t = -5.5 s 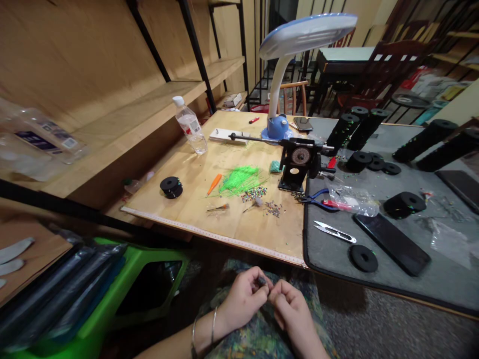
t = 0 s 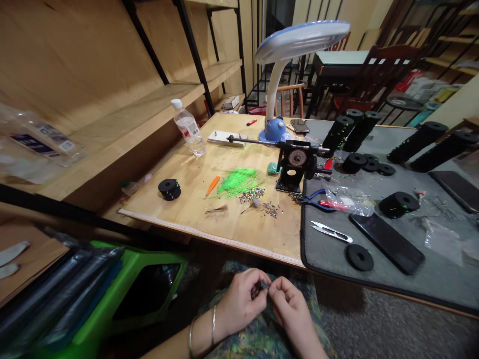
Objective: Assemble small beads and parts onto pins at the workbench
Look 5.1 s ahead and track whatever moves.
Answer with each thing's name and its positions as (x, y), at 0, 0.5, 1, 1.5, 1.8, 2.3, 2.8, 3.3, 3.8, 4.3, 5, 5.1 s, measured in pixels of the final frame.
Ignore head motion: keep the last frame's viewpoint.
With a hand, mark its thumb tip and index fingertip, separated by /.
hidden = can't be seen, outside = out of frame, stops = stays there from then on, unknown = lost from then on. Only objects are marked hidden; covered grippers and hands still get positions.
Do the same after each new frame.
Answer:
gray-headed pin tool with white stem: (260, 286) (260, 286) (263, 286) (263, 287) (262, 289) (263, 287) (256, 279) (253, 267) (252, 257) (250, 255) (227, 236) (228, 236)
left hand: (216, 290)/(224, 287) (216, 289)/(223, 287) (220, 289)/(222, 292) (218, 293)/(220, 291) (218, 297)/(219, 293) (221, 290)/(221, 291) (218, 283)/(219, 286) (219, 278)/(215, 279) (219, 265)/(216, 268) (218, 260)/(212, 263) (192, 237)/(190, 237) (193, 236)/(191, 236)
right hand: (221, 283)/(226, 293) (221, 282)/(225, 289) (229, 275)/(231, 285) (232, 276)/(231, 285) (232, 277)/(232, 286) (229, 277)/(229, 287) (221, 282)/(223, 290) (234, 283)/(232, 293) (224, 268)/(220, 278) (238, 267)/(238, 275) (268, 242)/(266, 250) (266, 241)/(263, 249)

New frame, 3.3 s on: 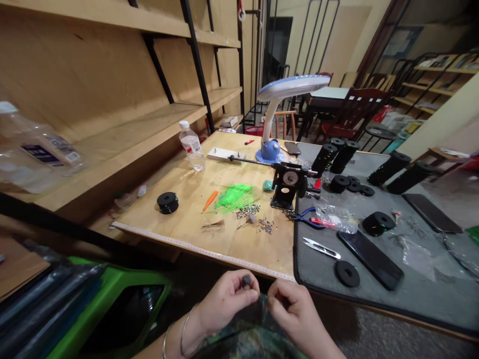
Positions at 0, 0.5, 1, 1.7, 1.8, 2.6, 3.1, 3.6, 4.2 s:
gray-headed pin tool with white stem: (245, 281) (244, 272) (243, 269) (222, 250) (224, 250) (244, 263) (242, 248) (278, 271) (267, 258)
left hand: (214, 294)/(210, 295) (213, 280)/(211, 283) (213, 274)/(207, 278) (189, 251)/(186, 251) (190, 250)/(186, 251) (210, 261)/(206, 268) (211, 248)/(206, 248) (246, 268)/(243, 275) (227, 258)/(224, 254)
right hand: (227, 300)/(225, 310) (218, 284)/(214, 295) (232, 283)/(231, 291) (260, 257)/(258, 266) (257, 257)/(254, 265) (224, 271)/(221, 248) (226, 263)/(230, 274) (240, 254)/(237, 258) (248, 249)/(245, 258)

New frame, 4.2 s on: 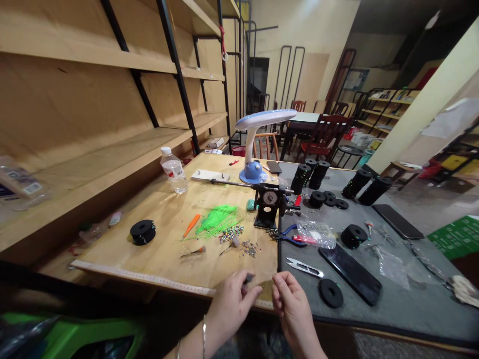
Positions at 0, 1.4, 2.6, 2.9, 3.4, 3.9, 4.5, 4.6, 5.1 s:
gray-headed pin tool with white stem: (249, 279) (241, 262) stops
left hand: (211, 284)/(209, 279) (227, 234)/(227, 231) (209, 273)/(210, 279) (209, 273)/(211, 280) stops
right hand: (230, 272)/(230, 281) (238, 277)/(237, 289) (209, 283)/(210, 301) stops

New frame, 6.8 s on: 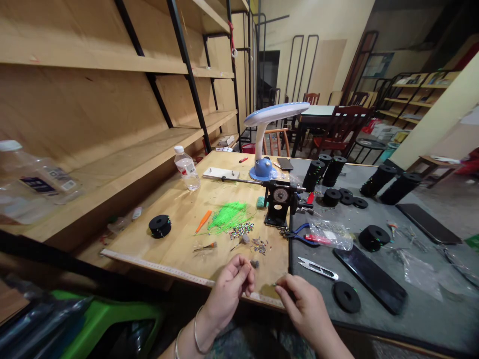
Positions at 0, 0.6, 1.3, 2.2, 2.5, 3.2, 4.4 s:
gray-headed pin tool with white stem: (254, 264) (254, 264) (254, 264) (253, 275) (256, 280) (255, 280) (250, 276)
small dark metal swivel: (275, 285) (278, 278) (282, 269) stops
left hand: (206, 261)/(202, 268) (190, 259)/(188, 268) (204, 292)/(207, 303) (215, 277)/(211, 276) (218, 281)/(212, 285) (222, 285)/(216, 287) (218, 281)/(211, 283)
right hand: (230, 286)/(231, 293) (241, 266)/(237, 267) (208, 303)/(205, 309) (224, 282)/(224, 292) (219, 278)/(219, 287) (218, 277)/(220, 289) (213, 283)/(216, 300)

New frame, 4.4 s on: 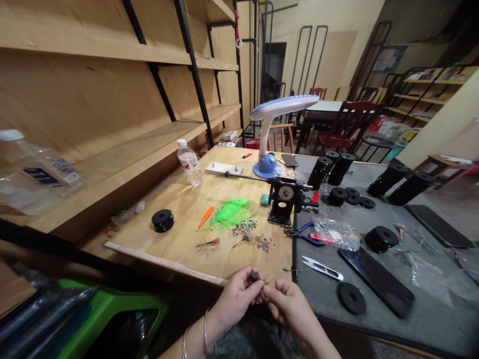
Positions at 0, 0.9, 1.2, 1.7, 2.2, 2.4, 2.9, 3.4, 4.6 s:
gray-headed pin tool with white stem: (254, 276) (254, 276) (254, 275) (255, 278) (255, 279) (255, 278) (256, 280) (257, 283) (259, 289)
left hand: (222, 279)/(214, 281) (220, 279)/(214, 281) (219, 279)/(214, 281) (220, 280)/(215, 282) (217, 281)/(215, 285) (216, 279)/(214, 283) (218, 279)/(215, 284) (218, 282)/(216, 288) (223, 294)/(219, 289)
right hand: (216, 281)/(219, 299) (218, 282)/(221, 298) (217, 282)/(222, 299) (219, 281)/(222, 297) (221, 280)/(224, 295) (220, 284)/(224, 300) (220, 282)/(223, 298) (221, 280)/(223, 295) (229, 273)/(230, 285)

